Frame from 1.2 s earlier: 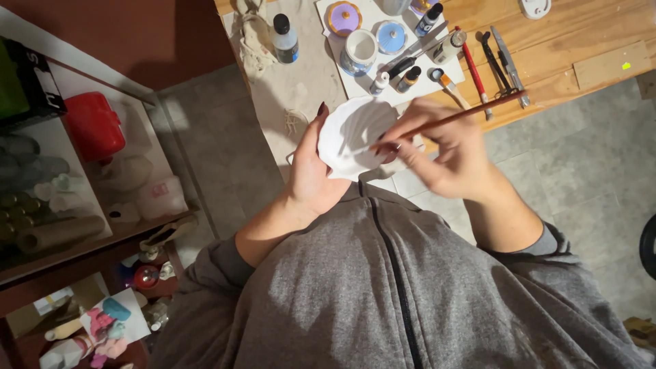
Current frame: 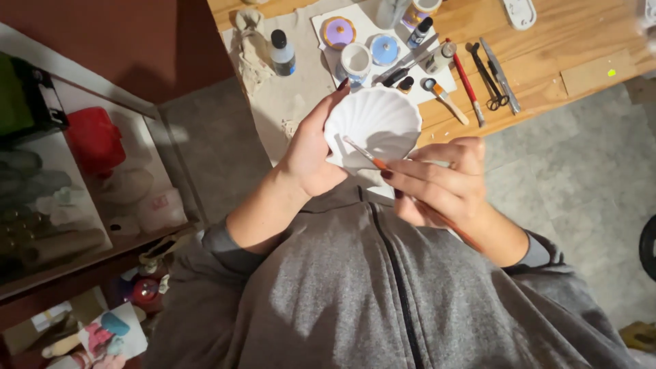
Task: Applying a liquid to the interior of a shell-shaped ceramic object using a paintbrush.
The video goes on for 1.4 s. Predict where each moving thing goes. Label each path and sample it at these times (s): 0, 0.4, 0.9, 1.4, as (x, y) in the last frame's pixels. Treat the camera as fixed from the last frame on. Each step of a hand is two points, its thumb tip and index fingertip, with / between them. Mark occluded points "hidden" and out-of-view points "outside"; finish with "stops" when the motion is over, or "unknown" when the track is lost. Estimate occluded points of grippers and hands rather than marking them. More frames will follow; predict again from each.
thin paintbrush with reddish-orange handle: (404, 178) (407, 200) (416, 212) (430, 209)
left hand: (340, 89)/(380, 92) (344, 90)/(383, 97) (347, 94)/(386, 99) (346, 97)/(387, 106)
right hand: (402, 182)/(393, 175) (391, 186)/(387, 179) (394, 189)/(388, 186) (401, 196)/(392, 188)

